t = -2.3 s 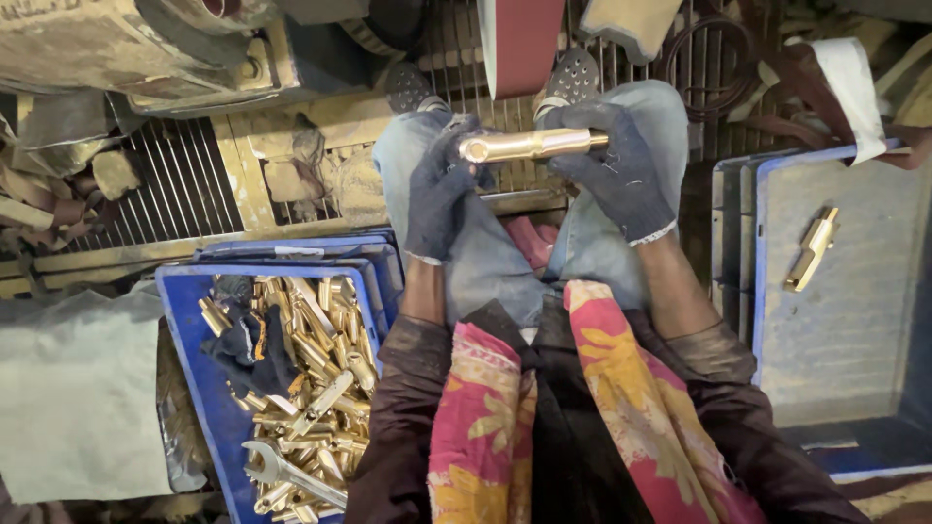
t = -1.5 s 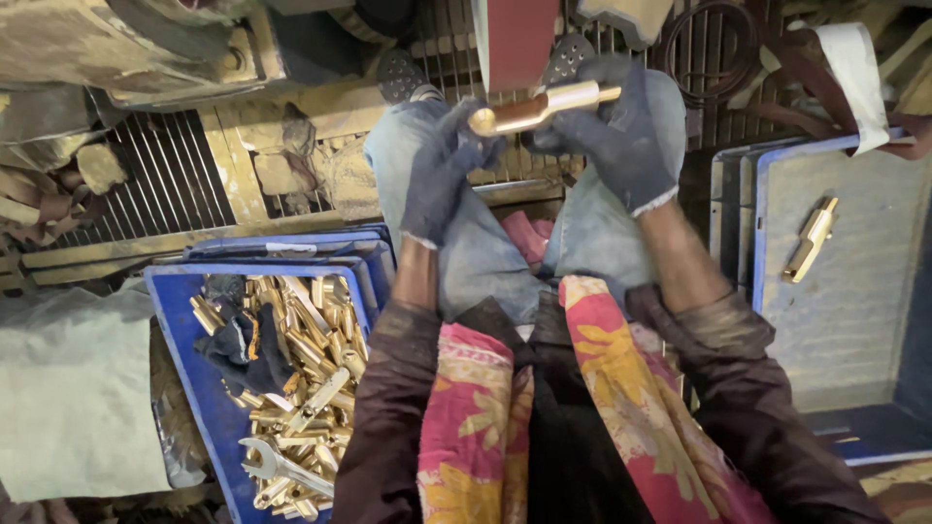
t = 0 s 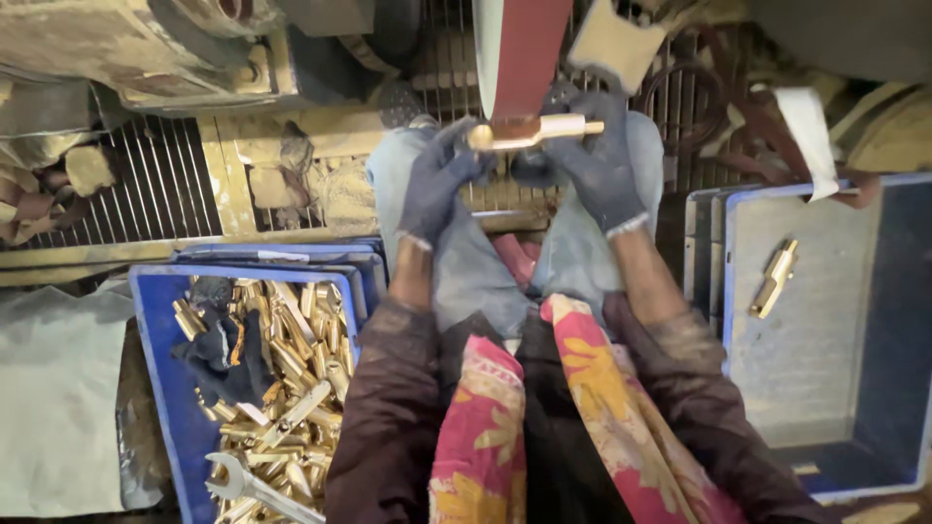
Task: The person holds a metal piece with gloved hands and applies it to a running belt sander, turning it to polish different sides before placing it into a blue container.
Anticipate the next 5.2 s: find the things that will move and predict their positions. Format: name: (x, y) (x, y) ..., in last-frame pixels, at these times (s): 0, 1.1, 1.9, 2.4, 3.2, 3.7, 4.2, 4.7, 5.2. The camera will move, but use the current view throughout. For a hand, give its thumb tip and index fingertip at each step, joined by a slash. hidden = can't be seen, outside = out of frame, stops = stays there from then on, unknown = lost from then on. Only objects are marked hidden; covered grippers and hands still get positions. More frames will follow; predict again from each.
polished brass lever handle: (533, 132) (538, 145) (524, 112) (533, 140) (549, 118) (544, 166) stops
left hand: (474, 158)/(475, 126) (489, 175)/(486, 131) (479, 128)/(479, 118) (487, 165)/(484, 126) (507, 133)/(515, 127) (490, 192)/(500, 144) stops
right hand: (555, 142)/(578, 108) (561, 157)/(580, 117) (540, 120)/(559, 88) (557, 150)/(576, 115) (573, 117)/(588, 96) (570, 193)/(588, 154) (568, 192)/(580, 154) (566, 194)/(579, 159) (569, 189)/(575, 149)

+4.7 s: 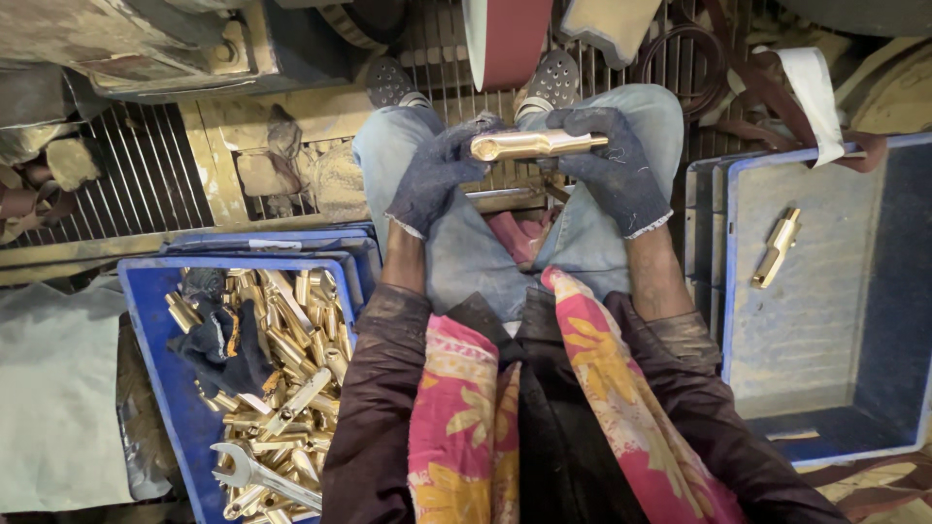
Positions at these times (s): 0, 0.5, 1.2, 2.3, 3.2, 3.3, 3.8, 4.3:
left hand: (481, 176)/(489, 126) (483, 175)/(490, 124) (482, 169)/(488, 125) (480, 171)/(485, 123) (482, 171)/(486, 122) (481, 163)/(484, 119) (475, 149)/(479, 112) (473, 145)/(477, 114)
right hand: (560, 170)/(573, 132) (562, 164)/(569, 122) (561, 162)/(565, 122) (553, 169)/(552, 130) (547, 170)/(542, 129) (547, 170)/(543, 128) (548, 159)/(552, 121) (546, 159)/(551, 128)

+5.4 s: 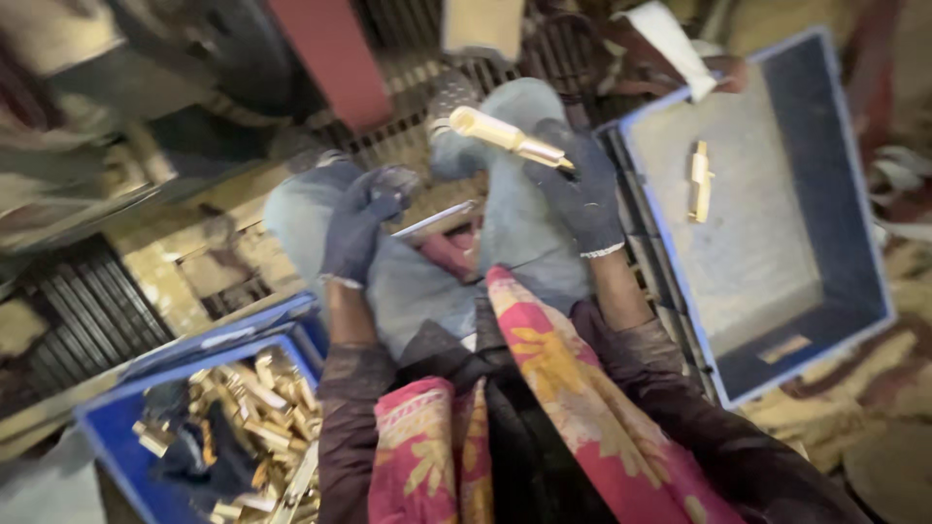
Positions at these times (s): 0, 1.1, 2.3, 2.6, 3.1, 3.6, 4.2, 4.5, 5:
polished brass lever handle: (510, 138) (647, 194) stops
polished brass lever handle: hidden hidden (371, 262) (410, 234) (404, 231) (404, 229) (403, 229) (406, 229) (412, 231)
left hand: (395, 199)/(400, 173) (383, 227)/(368, 195) (323, 295)/(325, 241) (378, 265)/(360, 219) (370, 256)/(355, 215) (358, 245)/(347, 214) (358, 243)/(352, 214) (358, 241)/(352, 214) (362, 243)/(360, 218)
right hand: (528, 173)/(542, 139) (514, 217)/(507, 191) (422, 266)/(405, 245) (442, 242)/(441, 206) (435, 241)/(437, 208) (433, 242)/(433, 211) (458, 211)/(436, 215) (465, 207)/(445, 209) (464, 209)/(445, 206)

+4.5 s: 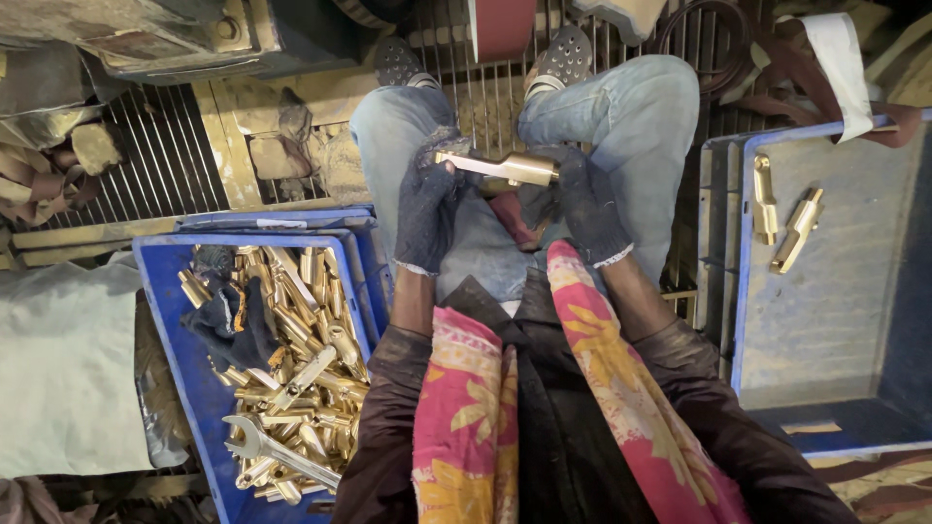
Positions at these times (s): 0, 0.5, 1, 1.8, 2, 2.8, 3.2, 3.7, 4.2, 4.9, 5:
polished brass lever handle: (499, 166) (505, 169) (555, 168) (519, 175) (524, 157) (536, 74) (531, 66) (527, 78) (532, 83) (530, 84) (529, 62)
left hand: (449, 164)/(449, 133) (452, 166)/(455, 141) (513, 214)/(512, 168) (455, 133)/(469, 113) (470, 138)/(482, 100) (498, 57)/(520, 52) (497, 53)/(521, 49) (498, 55)/(517, 52) (490, 46)/(511, 53) (486, 51)/(508, 64) (483, 48)/(505, 65)
right hand: (570, 161)/(544, 157) (569, 163)/(547, 153) (559, 168)/(563, 121) (542, 205)/(543, 169) (553, 196)/(555, 160) (533, 82)/(542, 78) (534, 69)/(536, 70) (517, 58)/(523, 80) (554, 64)/(549, 69) (537, 98)/(527, 78) (534, 105)/(524, 87)

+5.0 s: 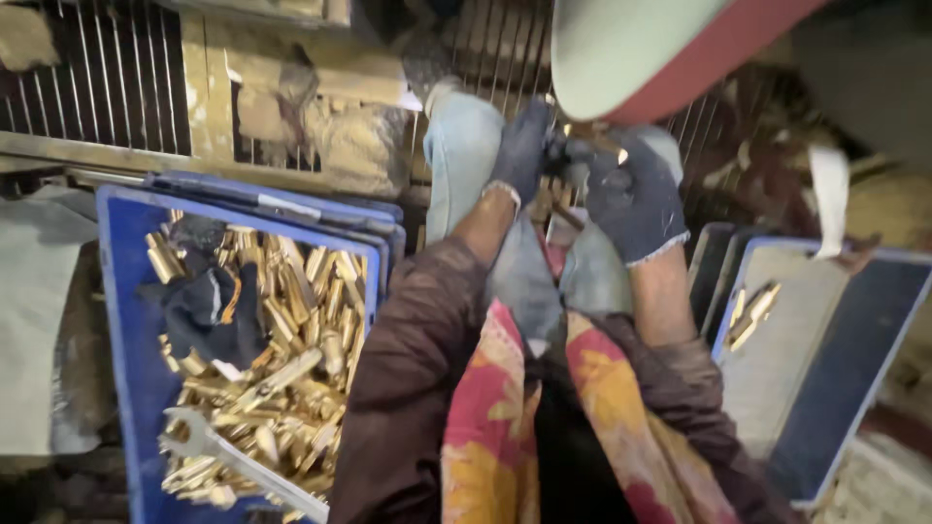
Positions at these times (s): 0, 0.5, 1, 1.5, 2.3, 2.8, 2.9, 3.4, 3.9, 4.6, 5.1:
polished brass lever handle: (590, 137) (578, 194) (574, 214) (584, 200) (591, 147) (593, 143) (593, 152) (581, 157) (586, 153) (583, 151) (576, 140)
left hand: (540, 108)/(556, 128) (532, 160)/(548, 146) (534, 203)/(547, 153) (537, 155)/(555, 145) (543, 113)/(563, 116) (541, 118)/(560, 126) (540, 116)/(557, 121) (536, 119)/(558, 120) (534, 113)/(552, 132) stops
right hand: (598, 182)/(588, 161) (625, 213)/(601, 208) (611, 243)/(605, 218) (603, 241)/(626, 206) (600, 166)/(621, 143) (594, 173)/(618, 153) (593, 171)/(618, 151) (592, 173)/(608, 157) (594, 174)/(607, 169) (591, 169)/(610, 165) (583, 165)/(596, 164)

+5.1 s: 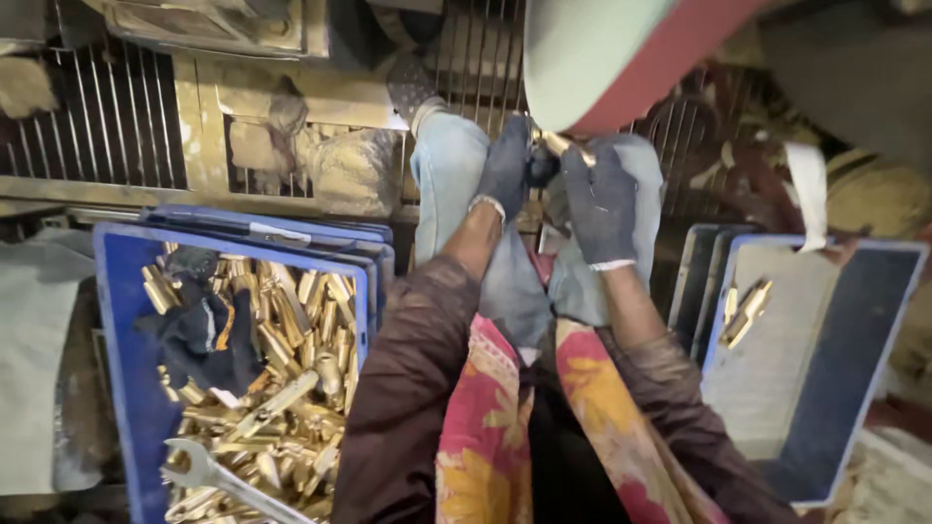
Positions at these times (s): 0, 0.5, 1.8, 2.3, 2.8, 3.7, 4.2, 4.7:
polished brass lever handle: (562, 146) (544, 201) (552, 201) (547, 207) (543, 209) (558, 180) (565, 152) (554, 150)
left hand: (518, 119)/(538, 141) (499, 194)/(509, 152) (505, 194)/(511, 162) (508, 209)/(511, 161) (500, 202)/(506, 156) (523, 150)/(534, 146) (512, 120)/(538, 134) (509, 123)/(531, 135)
right hand: (569, 170)/(582, 168) (588, 236)/(580, 212) (588, 233)/(597, 202) (584, 232)/(596, 204) (578, 237)/(584, 209) (579, 220)/(587, 200) (569, 161)/(574, 156) (565, 161)/(565, 157)

